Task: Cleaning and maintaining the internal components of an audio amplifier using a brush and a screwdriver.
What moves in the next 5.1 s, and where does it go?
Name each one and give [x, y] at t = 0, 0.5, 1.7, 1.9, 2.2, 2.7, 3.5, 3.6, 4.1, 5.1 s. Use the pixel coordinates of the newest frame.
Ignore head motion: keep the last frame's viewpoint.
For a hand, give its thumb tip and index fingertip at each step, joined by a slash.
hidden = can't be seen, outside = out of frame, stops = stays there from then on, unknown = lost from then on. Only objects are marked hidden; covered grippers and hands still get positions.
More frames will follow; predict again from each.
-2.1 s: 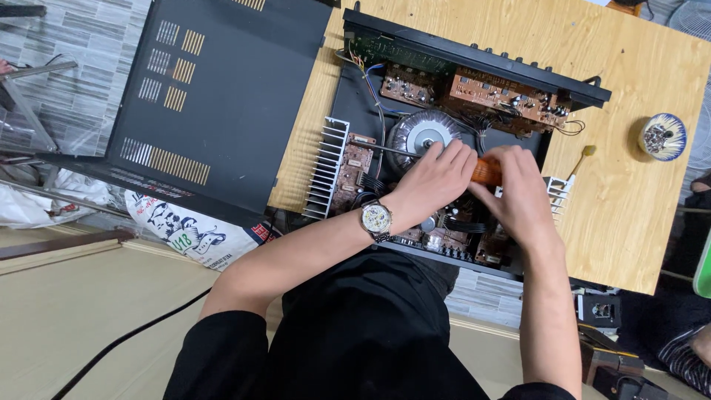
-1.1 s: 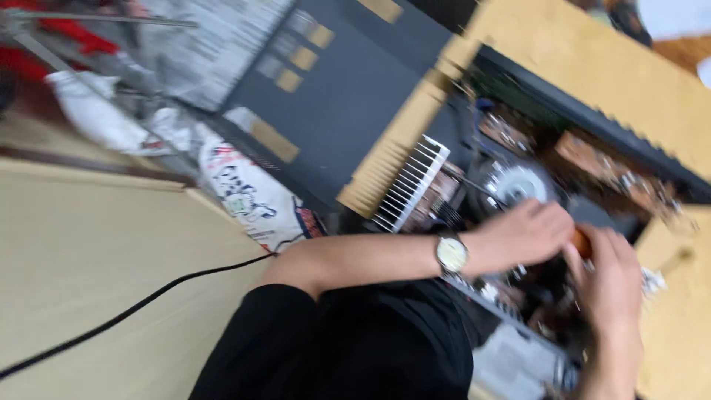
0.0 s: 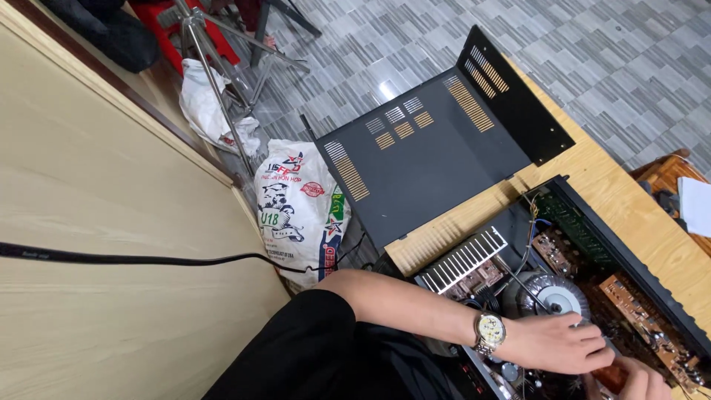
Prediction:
left hand: [586, 356]/[596, 354] [583, 351]/[597, 350] [598, 359]/[606, 350] [599, 364]/[615, 351] [599, 364]/[609, 350] [582, 352]/[612, 354] [604, 361]/[609, 350] [604, 359]/[608, 350] [604, 358]/[605, 352] [605, 360]/[613, 347]
right hand: [584, 364]/[616, 363] [587, 363]/[616, 357] [584, 371]/[603, 364] [581, 375]/[610, 362] [580, 369]/[602, 361] [576, 371]/[598, 365] [577, 372]/[605, 374] [577, 373]/[605, 371] stops

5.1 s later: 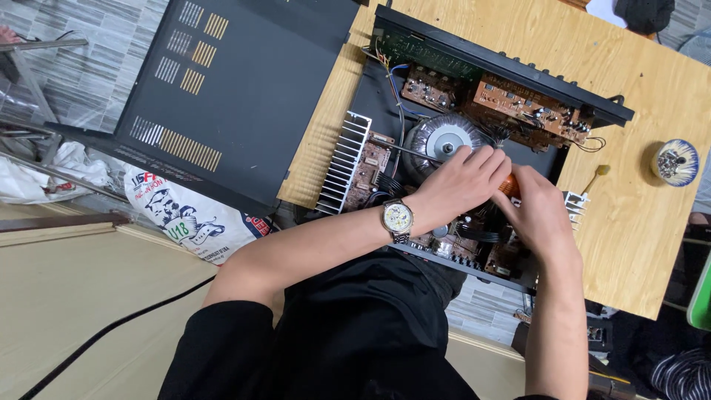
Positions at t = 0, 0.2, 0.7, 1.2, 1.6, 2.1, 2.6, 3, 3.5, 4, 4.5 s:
left hand: [498, 171]/[500, 155] [496, 174]/[501, 156] [494, 175]/[497, 157] [500, 174]/[497, 157] [495, 172]/[498, 159] [495, 169]/[497, 159] [488, 176]/[498, 155] stops

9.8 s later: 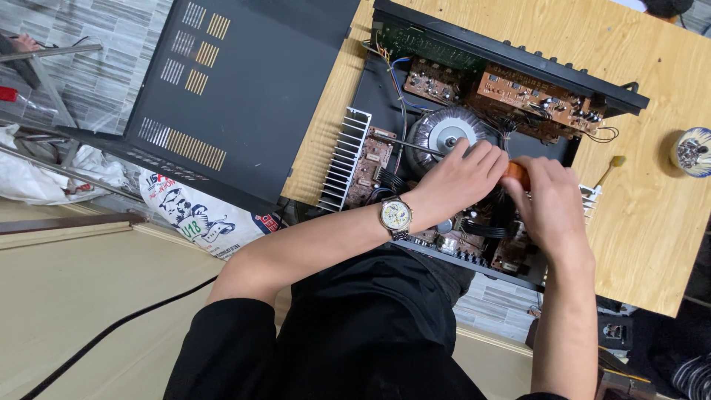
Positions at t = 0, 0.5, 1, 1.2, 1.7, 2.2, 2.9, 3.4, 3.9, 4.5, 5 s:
right hand: [505, 182]/[519, 162] [497, 188]/[513, 162] [497, 187]/[518, 157] [500, 187]/[515, 163] [496, 187]/[517, 160] [500, 181]/[520, 157] [492, 187]/[519, 155] [499, 179]/[518, 162] [492, 192]/[519, 160] [496, 185]/[514, 163] [492, 189]/[517, 160]

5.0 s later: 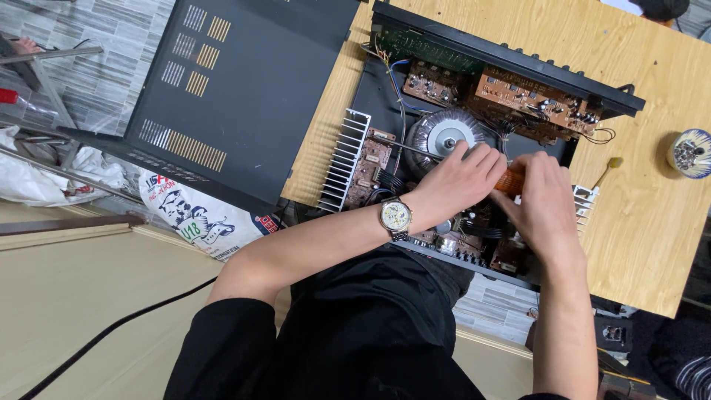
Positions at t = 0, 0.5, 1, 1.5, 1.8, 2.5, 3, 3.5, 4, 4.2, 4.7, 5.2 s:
long screwdriver with orange handle: [509, 181] [511, 179] [511, 176] [509, 177] [510, 176] [496, 177] [492, 181] [514, 204] [485, 234] [490, 239] [483, 240] [483, 241]
small dark screw: hidden hidden hidden hidden hidden hidden hidden hidden [366, 109] [339, 135] hidden hidden
left hand: [485, 170]/[494, 152] [486, 170]/[496, 150] [487, 169]/[495, 152] [487, 168]/[494, 153] [487, 169]/[494, 153] [450, 142]/[448, 139] [383, 131]/[384, 127] [399, 133]/[400, 129] [366, 143]/[365, 133] [364, 159]/[363, 152] [259, 100]/[269, 92] [232, 97]/[241, 82]
right hand: [491, 191]/[517, 163] [495, 187]/[518, 159] [498, 186]/[516, 160] [497, 190]/[516, 164] [499, 185]/[518, 159] [487, 192]/[499, 165] [485, 198]/[497, 166] [501, 217]/[525, 186] [469, 242]/[486, 217] [472, 246]/[490, 220] [465, 246]/[485, 221] [464, 247]/[485, 221]

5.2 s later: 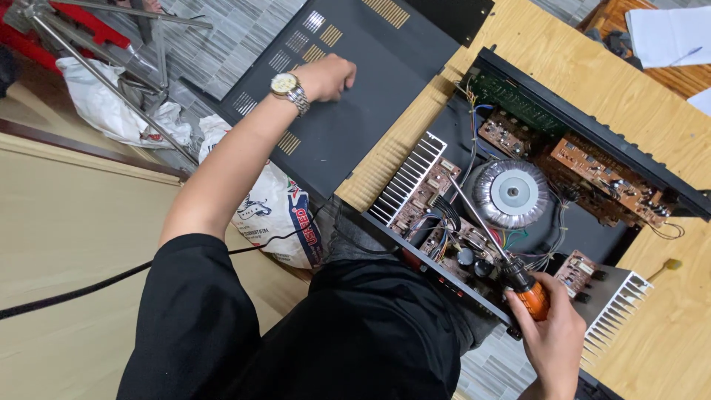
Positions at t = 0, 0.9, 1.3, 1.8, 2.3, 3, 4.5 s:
left hand: [334, 95]/[346, 85] [499, 297]/[518, 285] [497, 295]/[520, 282] [505, 297]/[522, 280] [508, 294]/[520, 275] [502, 295]/[507, 281] [499, 292]/[487, 276]
right hand: [510, 297]/[538, 278] [510, 321]/[530, 297] [507, 321]/[532, 296] [514, 317]/[539, 299] [517, 311]/[536, 290] [503, 312]/[522, 295] [506, 306]/[522, 287]

